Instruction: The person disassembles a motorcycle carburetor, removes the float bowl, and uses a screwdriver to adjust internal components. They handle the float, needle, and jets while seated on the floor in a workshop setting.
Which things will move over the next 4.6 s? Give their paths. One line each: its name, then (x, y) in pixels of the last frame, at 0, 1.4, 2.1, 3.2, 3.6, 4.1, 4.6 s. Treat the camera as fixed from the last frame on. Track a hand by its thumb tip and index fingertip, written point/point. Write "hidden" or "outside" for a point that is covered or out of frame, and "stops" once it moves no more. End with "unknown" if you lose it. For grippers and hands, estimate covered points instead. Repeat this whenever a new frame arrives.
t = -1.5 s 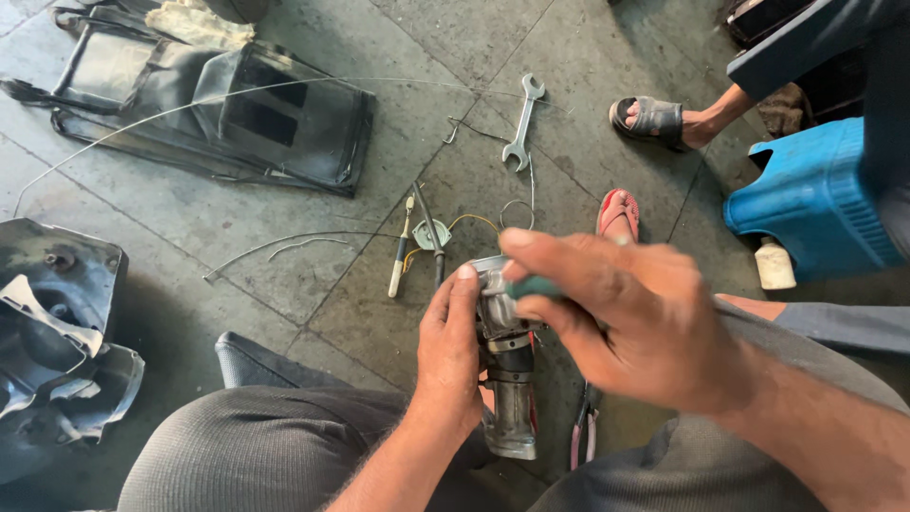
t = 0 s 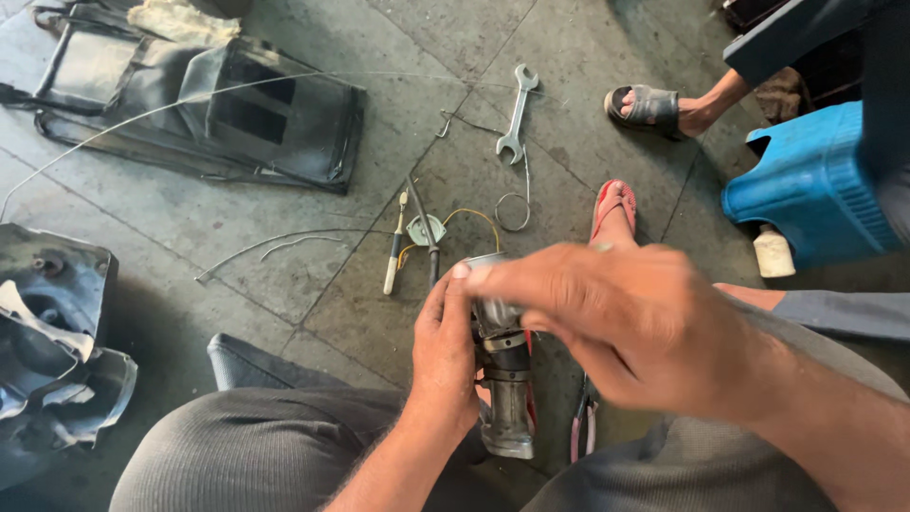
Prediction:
metal carburetor with black hose: (498, 319) (501, 315) (498, 320) (488, 304) (490, 305) (485, 303) (481, 301)
green-handled screwdriver: hidden (533, 289) hidden (602, 265) (594, 264) (582, 270) (585, 272)
left hand: (459, 270)/(486, 265) (464, 270)/(489, 265) (460, 271)/(488, 266) (438, 264)/(473, 251) (440, 265)/(474, 251) (435, 268)/(464, 254) (426, 267)/(458, 250)
right hand: (527, 321)/(486, 258) (537, 323)/(510, 261) (530, 317)/(500, 267) (599, 280)/(620, 224) (587, 284)/(602, 235) (577, 297)/(566, 222) (576, 297)/(564, 207)

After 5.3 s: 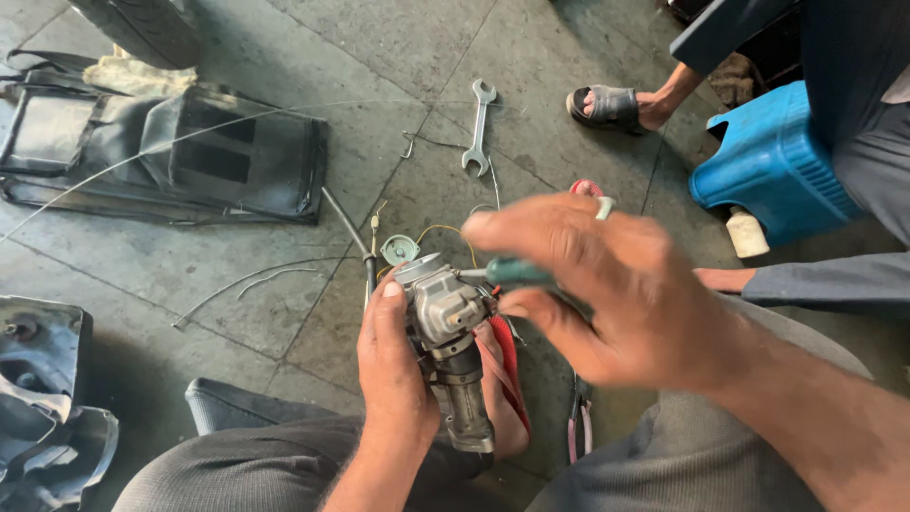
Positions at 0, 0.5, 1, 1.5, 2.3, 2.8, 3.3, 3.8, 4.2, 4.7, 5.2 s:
metal carburetor with black hose: (445, 313) (446, 313) (440, 313) (336, 285) (337, 279) (340, 277) (348, 277) (350, 276) (356, 279) stops
green-handled screwdriver: (512, 272) (512, 273) (519, 268) (500, 276) (498, 257) (497, 253) (502, 248) (507, 261) (512, 265) stops
left hand: (386, 290)/(412, 265) (389, 289)/(410, 263) (393, 293)/(397, 263) (320, 305)/(266, 245) (335, 300)/(267, 242) (335, 295)/(274, 237) (343, 293)/(281, 237) (344, 292)/(282, 236) (353, 295)/(287, 239) (365, 299)/(295, 243) (359, 299)/(291, 240)
right hand: (506, 303)/(479, 224) (506, 308)/(475, 234) (512, 284)/(521, 243) (528, 300)/(544, 255) (523, 275)/(536, 219) (521, 274)/(534, 221) (519, 271)/(536, 222) (508, 274)/(523, 216) (503, 286)/(521, 244) (496, 290)/(515, 254) (500, 288)/(513, 254)

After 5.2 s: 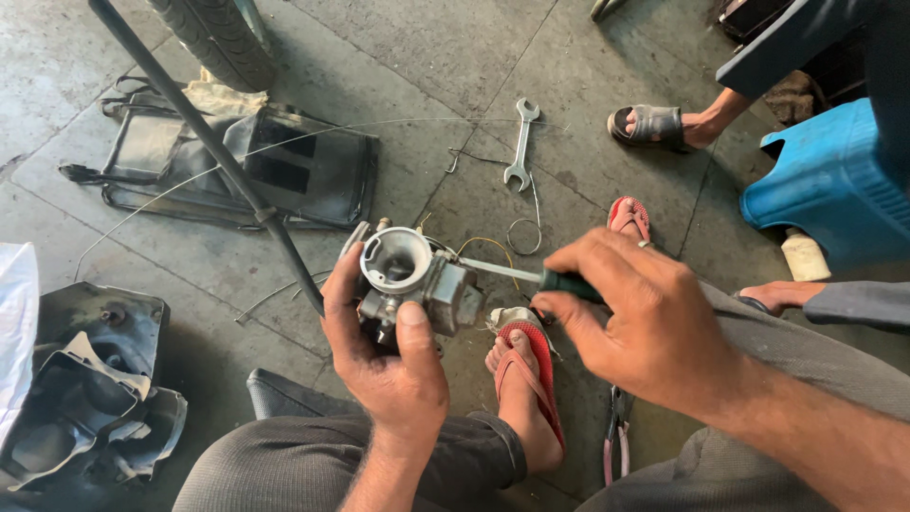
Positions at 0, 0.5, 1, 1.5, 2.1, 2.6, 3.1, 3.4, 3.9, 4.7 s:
metal carburetor with black hose: (417, 286) (419, 284) (420, 285) (422, 289) (421, 291) (421, 288) (419, 288) (420, 292) (436, 296) (440, 296)
green-handled screwdriver: (559, 282) (560, 290) (558, 287) (549, 292) (498, 281) (506, 287) (547, 315) (546, 307) (560, 314) (517, 321)
left hand: (414, 303)/(356, 248) (414, 301)/(360, 246) (417, 302)/(362, 248) (414, 302)/(365, 246) (414, 309)/(365, 251) (415, 305)/(370, 251) (406, 301)/(372, 245) (389, 292)/(374, 245) (402, 288)/(391, 247) (408, 278)/(398, 246)
right hand: (543, 300)/(557, 268) (543, 310)/(552, 266) (547, 304)/(557, 275) (542, 308)/(550, 271) (550, 326)/(528, 286) (561, 338)/(538, 295) (549, 333)/(526, 291) (546, 348)/(520, 300) (563, 330)/(546, 300) (553, 353)/(527, 317)

